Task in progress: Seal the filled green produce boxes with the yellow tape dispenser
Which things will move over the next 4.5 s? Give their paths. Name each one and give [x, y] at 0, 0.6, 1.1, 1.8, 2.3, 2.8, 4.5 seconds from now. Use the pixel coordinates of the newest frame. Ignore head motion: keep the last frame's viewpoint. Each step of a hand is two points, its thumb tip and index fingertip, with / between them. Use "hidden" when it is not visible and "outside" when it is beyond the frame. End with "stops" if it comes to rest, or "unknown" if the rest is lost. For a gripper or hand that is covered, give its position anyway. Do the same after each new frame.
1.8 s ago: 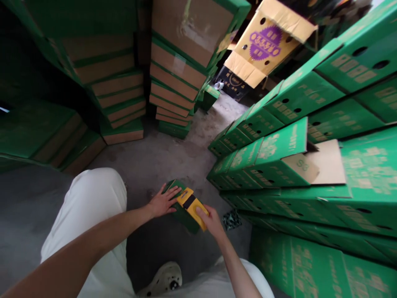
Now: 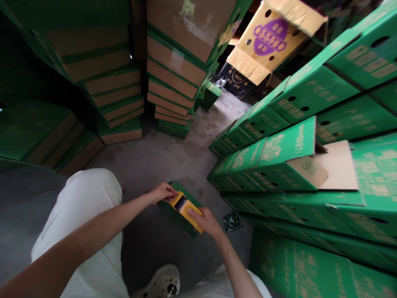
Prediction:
yellow tape dispenser: [187, 211] [186, 213] [185, 209] [185, 211] [199, 228] [215, 244] [223, 238]
green produce box: [181, 209] [181, 209] [178, 205] [192, 212] [197, 215] [197, 218] [206, 232]
left hand: [180, 195]/[177, 196] [154, 176]/[153, 177] [163, 187]/[163, 185] [168, 196]/[175, 185] [173, 222]/[180, 196] [181, 231]/[193, 211] [188, 223]/[184, 198]
right hand: [188, 210]/[188, 218] [189, 210]/[193, 219] [186, 205]/[192, 217] [184, 207]/[191, 215] [202, 225]/[207, 232] [216, 242]/[221, 252] [228, 238]/[223, 246]

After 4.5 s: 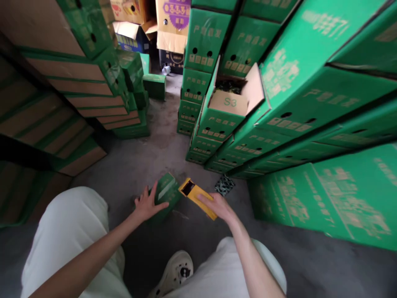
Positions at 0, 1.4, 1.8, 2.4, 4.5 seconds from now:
yellow tape dispenser: [197, 198] [182, 225] [173, 215] [150, 188] [135, 164]
green produce box: [161, 198] hidden [146, 190] hidden [113, 148]
right hand: [198, 196]/[202, 205] [180, 220]/[185, 230] [171, 212]/[174, 219] [148, 186]/[152, 196] [131, 160]/[138, 170]

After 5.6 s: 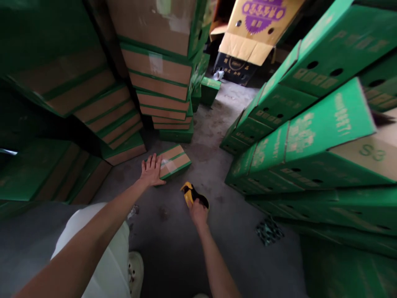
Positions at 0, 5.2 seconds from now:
yellow tape dispenser: [194, 198] [202, 198]
green produce box: [354, 145] [191, 224]
left hand: [165, 182]/[160, 156] [178, 224]/[181, 199]
right hand: [190, 202]/[193, 204] [199, 228]/[208, 220]

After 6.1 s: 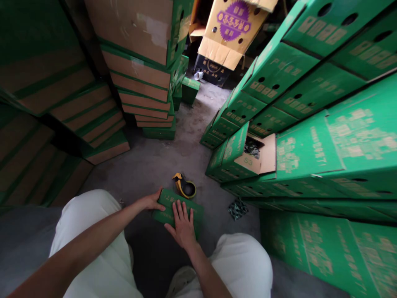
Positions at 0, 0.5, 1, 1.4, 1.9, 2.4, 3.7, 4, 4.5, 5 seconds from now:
yellow tape dispenser: [184, 186] [184, 186] [184, 186] [184, 186] [186, 182] [176, 212] [177, 212] [179, 212] [188, 206] [191, 207]
green produce box: [177, 212] [180, 216] [180, 215] [183, 216] [178, 211] hidden [169, 223] stops
left hand: [166, 210]/[163, 186] [166, 196]/[159, 185] [171, 200]/[159, 190] [169, 201]/[162, 190] [168, 199]/[159, 186] unknown

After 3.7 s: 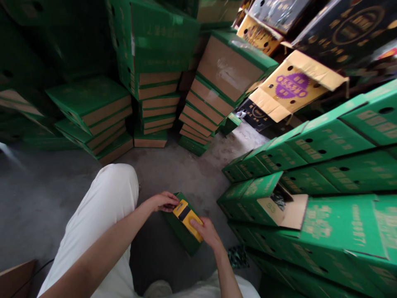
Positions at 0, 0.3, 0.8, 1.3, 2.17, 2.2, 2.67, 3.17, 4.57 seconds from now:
yellow tape dispenser: [189, 219] [191, 220] [199, 220] [201, 222] [196, 225] [196, 224] [186, 219] [185, 216] [204, 247]
green produce box: [183, 224] [183, 224] [183, 224] [183, 224] [183, 224] [183, 224] [183, 224] [182, 220] [192, 223]
left hand: [180, 203]/[178, 202] [183, 205]/[183, 207] [183, 201]/[182, 201] [188, 213]/[186, 226] [174, 192]/[171, 192] [173, 191]/[170, 192] [164, 188]/[163, 190] [170, 197]/[168, 199] [175, 202]/[177, 191]
right hand: [190, 220]/[190, 226] [193, 219]/[191, 226] [205, 215]/[199, 227] [210, 216]/[200, 228] [198, 225]/[198, 235] [198, 225]/[198, 235] [186, 216]/[192, 228] [185, 212]/[191, 226] [204, 243]/[209, 256]

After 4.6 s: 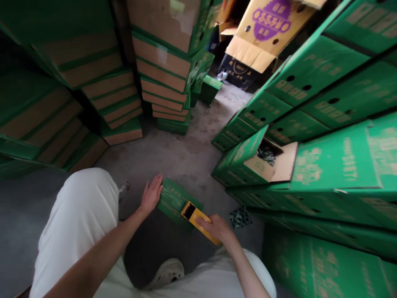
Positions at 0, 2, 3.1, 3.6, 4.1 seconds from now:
yellow tape dispenser: [199, 221] [213, 226] [209, 236] [207, 234] [181, 209]
green produce box: [177, 204] [182, 210] [177, 209] [178, 211] [169, 200]
left hand: [162, 188]/[162, 177] [175, 230]/[190, 203] [162, 180]/[161, 182] [170, 190]/[167, 188] [163, 176]/[158, 173]
right hand: [198, 218]/[206, 227] [211, 222]/[216, 225] [210, 236]/[216, 247] [205, 234]/[211, 243] [181, 209]/[183, 215]

